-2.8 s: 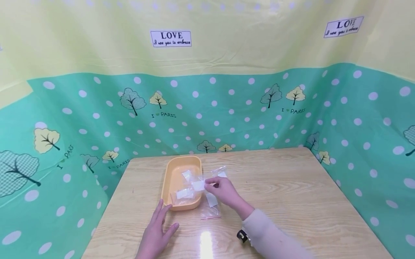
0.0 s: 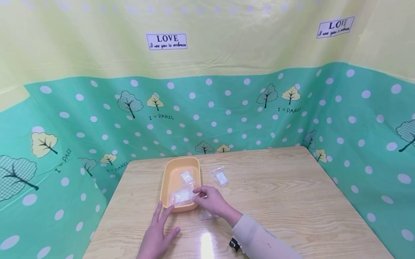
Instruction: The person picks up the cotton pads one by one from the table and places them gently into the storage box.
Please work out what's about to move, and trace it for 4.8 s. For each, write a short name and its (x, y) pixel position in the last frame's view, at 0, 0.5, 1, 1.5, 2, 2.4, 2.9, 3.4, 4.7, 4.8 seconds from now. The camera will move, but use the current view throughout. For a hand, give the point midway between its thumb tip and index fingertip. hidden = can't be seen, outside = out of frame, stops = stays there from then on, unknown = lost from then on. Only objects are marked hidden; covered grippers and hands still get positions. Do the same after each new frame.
cotton pad in clear zip bag: (208, 214) (208, 214) (208, 214) (208, 214) (211, 202) stops
right hand: (190, 198) (190, 198) (190, 198) (212, 195) (212, 209) stops

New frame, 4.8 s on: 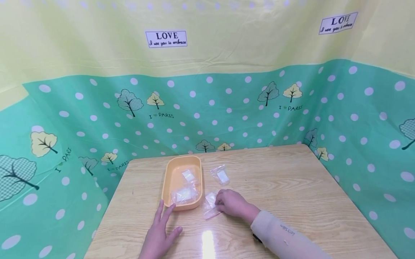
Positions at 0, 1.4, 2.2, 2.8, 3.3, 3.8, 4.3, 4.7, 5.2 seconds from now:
cotton pad in clear zip bag: (211, 202) (214, 204) (215, 193) (213, 191) (211, 191) (209, 190) (207, 190) (204, 190) (199, 189)
right hand: (215, 210) (218, 210) (218, 199) (215, 197) (213, 197) (212, 196) (209, 196) (206, 195) (201, 195)

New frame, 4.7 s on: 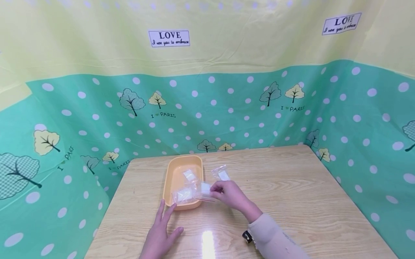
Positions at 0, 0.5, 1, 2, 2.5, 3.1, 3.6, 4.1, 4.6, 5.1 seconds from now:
cotton pad in clear zip bag: (206, 190) (200, 189) (194, 188) stops
right hand: (208, 195) (202, 195) (195, 195) (190, 193) (191, 192) (191, 192) (191, 192) (198, 184) (209, 180) (217, 185)

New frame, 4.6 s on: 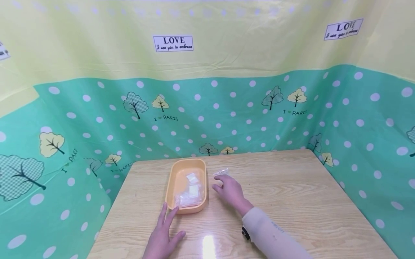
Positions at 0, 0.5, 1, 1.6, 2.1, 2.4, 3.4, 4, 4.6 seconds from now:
cotton pad in clear zip bag: (222, 173) (223, 175) (222, 177) (221, 178) (222, 180) (222, 180) (223, 180) (217, 169) (199, 179)
right hand: (211, 183) (219, 188) (222, 190) (225, 187) (225, 192) (225, 192) (224, 190) (215, 176) (199, 185)

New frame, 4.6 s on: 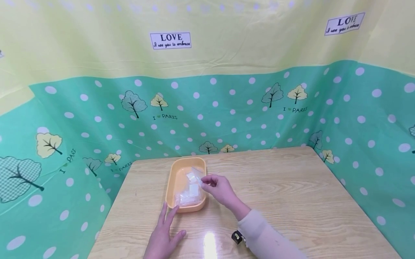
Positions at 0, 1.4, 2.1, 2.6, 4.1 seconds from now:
cotton pad in clear zip bag: (198, 178) (194, 187) (190, 190) stops
right hand: (198, 184) (194, 194) (188, 207) stops

